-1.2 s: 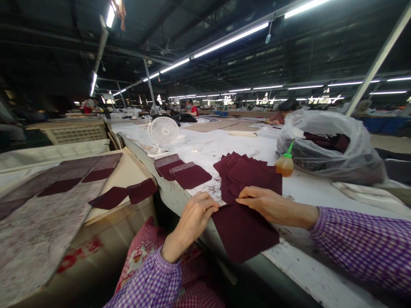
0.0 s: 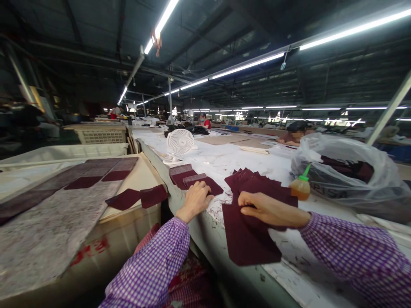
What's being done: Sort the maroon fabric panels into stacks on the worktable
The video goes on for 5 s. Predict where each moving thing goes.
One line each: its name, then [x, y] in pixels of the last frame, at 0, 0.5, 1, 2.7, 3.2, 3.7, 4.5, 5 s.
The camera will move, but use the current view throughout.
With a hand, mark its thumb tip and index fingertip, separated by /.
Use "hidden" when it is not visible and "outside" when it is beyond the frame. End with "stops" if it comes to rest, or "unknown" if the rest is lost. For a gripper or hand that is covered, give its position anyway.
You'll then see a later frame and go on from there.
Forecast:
maroon fabric panel: [249, 236] [251, 201] hidden [265, 194] stops
maroon fabric panel: [209, 184] [205, 183] [192, 180] [213, 142] [238, 156] [222, 218] [264, 252] [265, 247]
left hand: [213, 195]/[212, 194] [200, 183]/[204, 186] unknown
right hand: [243, 207]/[244, 208] [229, 179]/[223, 181] [209, 190]/[208, 185] [216, 141]/[216, 142] [235, 141]/[237, 145] [218, 224]/[221, 226] [261, 222]/[254, 211] [266, 213]/[261, 215]

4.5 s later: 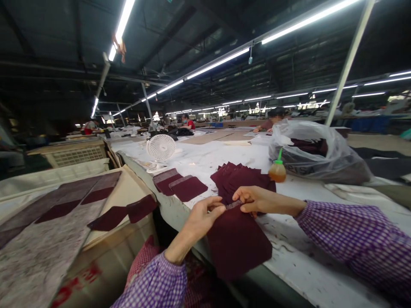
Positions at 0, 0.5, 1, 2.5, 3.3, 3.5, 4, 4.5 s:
maroon fabric panel: [238, 240] [242, 236] [243, 236] [240, 235] [238, 236] [238, 236] [239, 237] [234, 226]
left hand: [226, 207]/[225, 199] [229, 210]/[235, 209] [230, 207]/[233, 206] [214, 212]/[217, 218] [210, 212]/[212, 220] [209, 215]/[212, 219] [189, 201]/[193, 198] [190, 196]/[190, 194]
right hand: [241, 211]/[235, 203] [247, 202]/[243, 205] [247, 205]/[247, 208] [250, 213]/[237, 216] [246, 210]/[223, 214] [241, 209]/[218, 214] [227, 215]/[214, 211] [224, 202]/[228, 203]

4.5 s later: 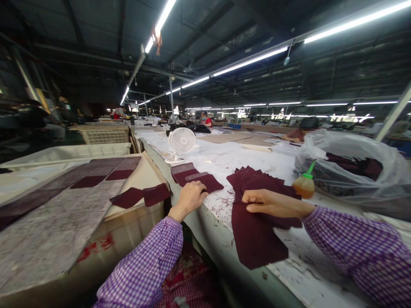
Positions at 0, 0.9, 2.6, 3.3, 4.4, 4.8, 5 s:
maroon fabric panel: [257, 234] [265, 198] [271, 191] stops
maroon fabric panel: [208, 181] [204, 178] [248, 145] [240, 220] [265, 252] stops
left hand: [207, 192]/[207, 191] [199, 185]/[203, 187] [207, 186]/[208, 184] [231, 213]/[228, 201] [251, 217]/[256, 220] stops
right hand: [247, 206]/[249, 208] [257, 178]/[251, 174] [247, 140]/[249, 140] [247, 206]/[240, 181] [270, 213]/[266, 215] [265, 216]/[266, 220] [267, 221]/[262, 220]

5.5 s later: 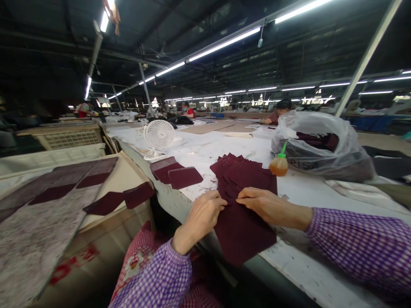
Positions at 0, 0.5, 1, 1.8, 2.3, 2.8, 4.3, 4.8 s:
maroon fabric panel: [243, 232] [239, 234] [238, 235] [249, 183] [241, 184] [247, 172] stops
maroon fabric panel: [185, 177] [185, 177] [185, 177] [185, 177] [183, 177] [168, 173] [246, 229] [247, 231]
left hand: [223, 205]/[229, 207] [215, 209]/[216, 212] [192, 203]/[196, 204] [183, 191]/[187, 188] [168, 189]/[173, 182] [164, 176]/[166, 173] [232, 201]/[239, 202] [231, 201]/[237, 204]
right hand: [246, 203]/[236, 206] [247, 204]/[223, 207] [231, 207]/[211, 207] [248, 166]/[241, 161] [230, 163]/[224, 164] [179, 172]/[180, 173] [252, 197]/[245, 195] [247, 197]/[246, 200]

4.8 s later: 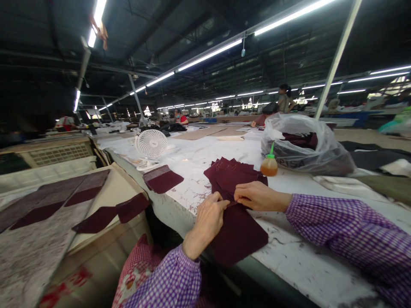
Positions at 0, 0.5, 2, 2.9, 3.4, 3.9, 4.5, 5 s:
maroon fabric panel: [238, 234] [236, 234] [223, 242] [223, 190] [236, 176] stops
maroon fabric panel: [163, 179] [163, 179] [163, 179] [163, 179] [159, 176] [179, 178] [179, 189] [180, 190]
left hand: [224, 205]/[231, 208] [222, 208]/[233, 209] [162, 196]/[165, 188] [144, 187]/[140, 184] [147, 170]/[145, 170] [169, 172]/[171, 172] [169, 192]/[167, 189] [179, 203]/[180, 201]
right hand: [239, 200]/[239, 203] [244, 198]/[233, 201] [221, 210]/[216, 214] [210, 172]/[209, 168] [157, 189]/[158, 182] [179, 186]/[179, 186] [182, 197]/[192, 200] [186, 199]/[196, 201]

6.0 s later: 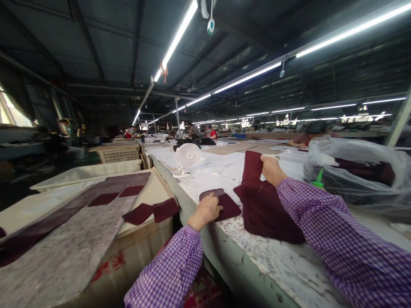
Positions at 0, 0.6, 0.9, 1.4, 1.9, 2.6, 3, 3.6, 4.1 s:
maroon fabric panel: [227, 206] [240, 237] [264, 266] [277, 265] [277, 267] [279, 268] [277, 267] [277, 268] [269, 215]
left hand: [222, 206]/[222, 203] [229, 219]/[229, 211] [238, 226]/[236, 217] [259, 230]/[266, 233] [260, 230]/[265, 235] [252, 231]/[261, 237] [243, 232]/[246, 240] [223, 227]/[224, 216] [213, 208]/[219, 209]

